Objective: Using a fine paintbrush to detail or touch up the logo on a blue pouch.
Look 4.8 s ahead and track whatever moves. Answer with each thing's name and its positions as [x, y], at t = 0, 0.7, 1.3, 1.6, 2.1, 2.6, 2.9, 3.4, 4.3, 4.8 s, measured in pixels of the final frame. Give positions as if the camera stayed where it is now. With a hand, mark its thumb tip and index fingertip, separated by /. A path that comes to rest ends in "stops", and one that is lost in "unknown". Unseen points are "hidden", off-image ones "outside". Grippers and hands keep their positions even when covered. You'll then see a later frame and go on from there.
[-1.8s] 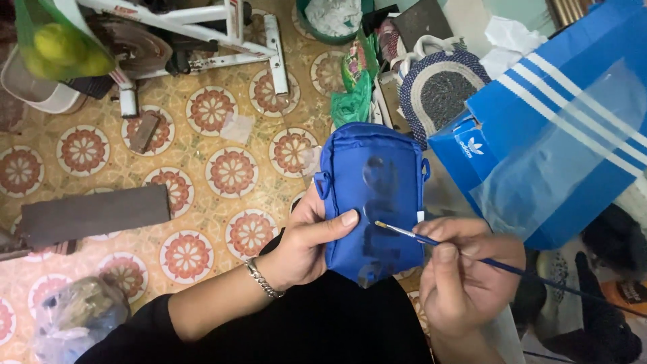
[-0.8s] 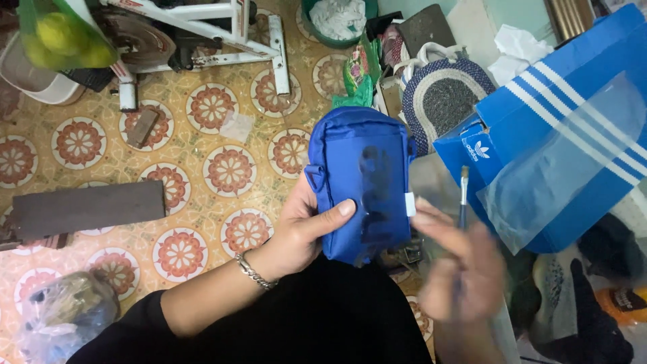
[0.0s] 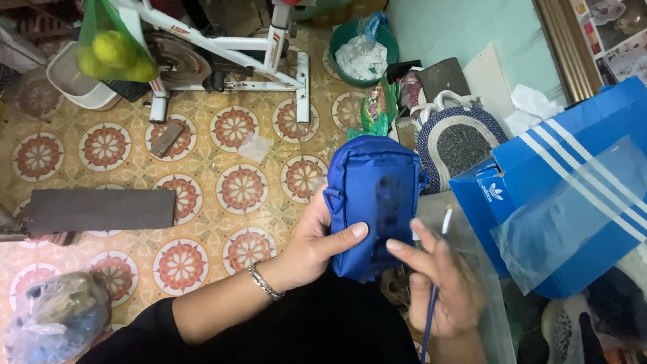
blue fabric pouch with dark logo: [375, 205] [353, 197] [366, 206] [369, 205] [374, 186] [365, 186] [359, 184] [359, 184] [367, 213] [381, 222]
fine blue paintbrush: [434, 291] [413, 273] [419, 264] [423, 268] [424, 278] [415, 279] [414, 284] [418, 287] outside outside
left hand: [362, 227]/[362, 183] [328, 193]/[345, 178] [326, 179]/[351, 198] [325, 196]/[357, 212] [348, 241]/[356, 207] [360, 251]/[367, 224] [365, 253]/[367, 217] [369, 255]/[370, 221] [359, 271]/[356, 226] [376, 275]/[377, 235]
right hand: [415, 271]/[437, 239] [364, 267]/[400, 224] [366, 248]/[408, 213] [370, 251]/[397, 233] [359, 285]/[399, 242] [369, 266]/[387, 238] [374, 268]/[385, 242] [374, 265]/[385, 258] [614, 259]/[598, 288] [606, 253]/[578, 276]

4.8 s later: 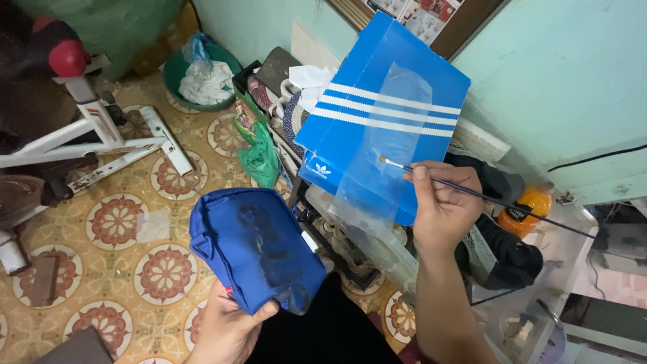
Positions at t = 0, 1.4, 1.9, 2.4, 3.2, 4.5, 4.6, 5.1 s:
blue fabric pouch with dark logo: [258, 248] [233, 237] [234, 239] [233, 242] [224, 248] [224, 253] [224, 253] [220, 250]
fine blue paintbrush: [485, 197] [385, 260] [389, 263] [386, 269] [386, 282] [394, 289] [390, 286] [387, 286]
left hand: [276, 301]/[264, 261] [270, 293]/[260, 261] [272, 298]/[259, 261] [271, 301]/[260, 267] [262, 311]/[253, 273] [261, 319]/[252, 278] [261, 319]/[252, 278] [243, 298]/[231, 257]
right hand: [419, 167]/[416, 195] [344, 267]/[360, 262] [346, 268]/[366, 258] [338, 272]/[351, 275] [345, 296]/[360, 287] [353, 309]/[367, 297] [350, 305]/[365, 292] [369, 285]/[374, 287]

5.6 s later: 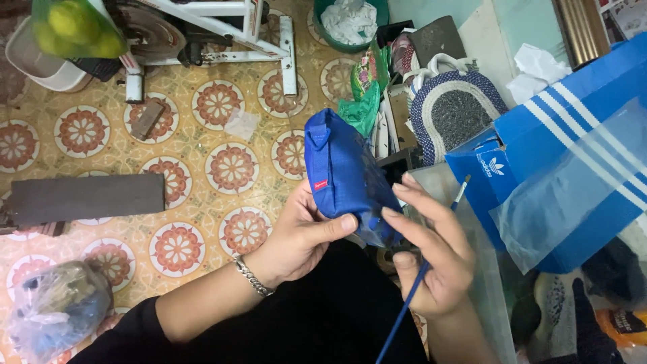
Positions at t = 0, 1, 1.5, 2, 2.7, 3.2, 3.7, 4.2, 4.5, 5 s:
blue fabric pouch with dark logo: [349, 177] [349, 186] [340, 170] [333, 175] [336, 181] [355, 194] [374, 199] [380, 198] [390, 193] [382, 188]
fine blue paintbrush: [423, 271] [429, 279] [417, 288] [413, 291] [502, 293] outside outside outside [599, 327] [545, 295]
left hand: [355, 221]/[354, 186] [356, 215]/[353, 188] [356, 226]/[347, 193] [361, 228]/[347, 195] [361, 213]/[348, 195] [368, 220]/[358, 208] [380, 227]/[373, 212] [391, 227]/[381, 210] [408, 226]/[398, 213] [408, 232]/[395, 221]
right hand: [400, 256]/[389, 209] [388, 245]/[416, 214] [373, 237]/[404, 210] [374, 229]/[391, 208] [550, 305]/[464, 260] [609, 243]/[598, 261] [596, 231]/[605, 245] [636, 253]/[610, 276] [576, 273]/[517, 292] [486, 244]/[467, 258]

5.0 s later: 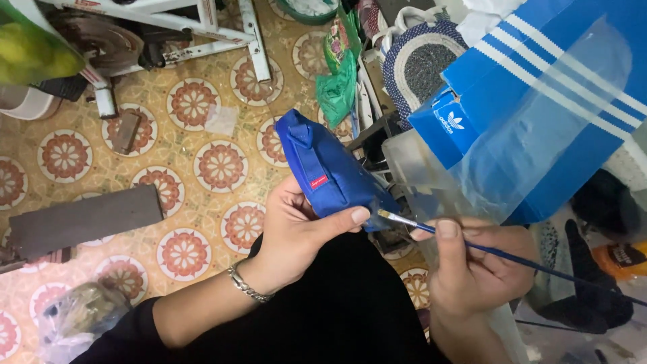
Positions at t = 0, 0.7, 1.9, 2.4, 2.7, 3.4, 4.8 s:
blue fabric pouch with dark logo: [332, 172] [329, 175] [324, 174] [303, 165] [301, 167] [314, 154] [295, 151]
fine blue paintbrush: [508, 257] [506, 286] [493, 285] [389, 249] [402, 260] [406, 264] [403, 214]
left hand: [365, 213]/[351, 203] [361, 217]/[346, 198] [351, 212]/[335, 194] [336, 196]/[322, 179] [330, 196]/[316, 177] [274, 162]/[296, 151] [235, 165]/[213, 158]
right hand: [444, 212]/[431, 229] [446, 241]/[469, 261] [455, 253]/[461, 266] [378, 206]/[352, 193] [386, 211]/[370, 209] [375, 211]/[376, 199] [355, 196]/[340, 155]

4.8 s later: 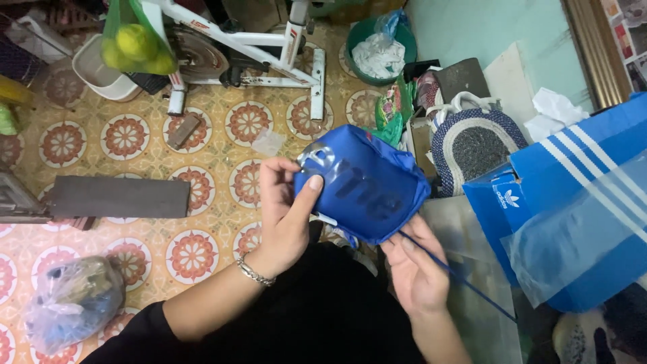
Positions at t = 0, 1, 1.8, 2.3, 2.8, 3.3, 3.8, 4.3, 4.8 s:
blue fabric pouch with dark logo: [362, 184] [374, 209] [371, 208] [385, 217] [399, 237] [407, 238] [405, 235] [414, 237] [428, 243]
fine blue paintbrush: [445, 267] [417, 260] [430, 254] [552, 323] outside outside outside outside [546, 311]
left hand: [314, 181]/[296, 171] [350, 211]/[342, 182] [351, 214]/[336, 174] [365, 220]/[368, 188] [373, 233]/[390, 217] [376, 232]/[386, 226] [375, 231]/[382, 224] [381, 237]/[390, 231] [392, 250]/[407, 246]
right hand: [403, 238]/[395, 198] [390, 225]/[438, 178] [410, 234]/[443, 189] outside/[558, 306] [613, 310]/[627, 336] outside/[616, 284] [640, 263]/outside outside [494, 278]/[517, 286]

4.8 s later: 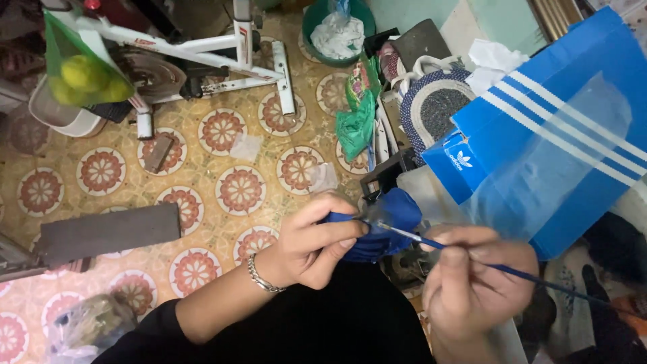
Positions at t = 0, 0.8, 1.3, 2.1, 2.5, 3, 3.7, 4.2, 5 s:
blue fabric pouch with dark logo: [382, 224] [378, 227] [378, 228] [375, 229] [332, 208] [309, 190] [324, 184] [336, 183] [312, 190]
fine blue paintbrush: [505, 269] [483, 259] [478, 262] [482, 275] [484, 286] [393, 285] [410, 230] [387, 261] [407, 241]
left hand: [347, 240]/[364, 231] [345, 244]/[361, 237] [346, 244]/[362, 238] [344, 243]/[358, 236] [290, 179]/[266, 145] [260, 162]/[253, 149] [263, 174]/[260, 161] [270, 169]/[268, 155] [290, 180]/[292, 203]
right hand: [453, 246]/[477, 249] [432, 238]/[461, 246] [437, 241]/[466, 250] [432, 250]/[456, 266] [462, 249]/[461, 211] [332, 254]/[335, 209] [376, 195]/[374, 186] [365, 204]/[374, 198] [381, 209]/[384, 178]

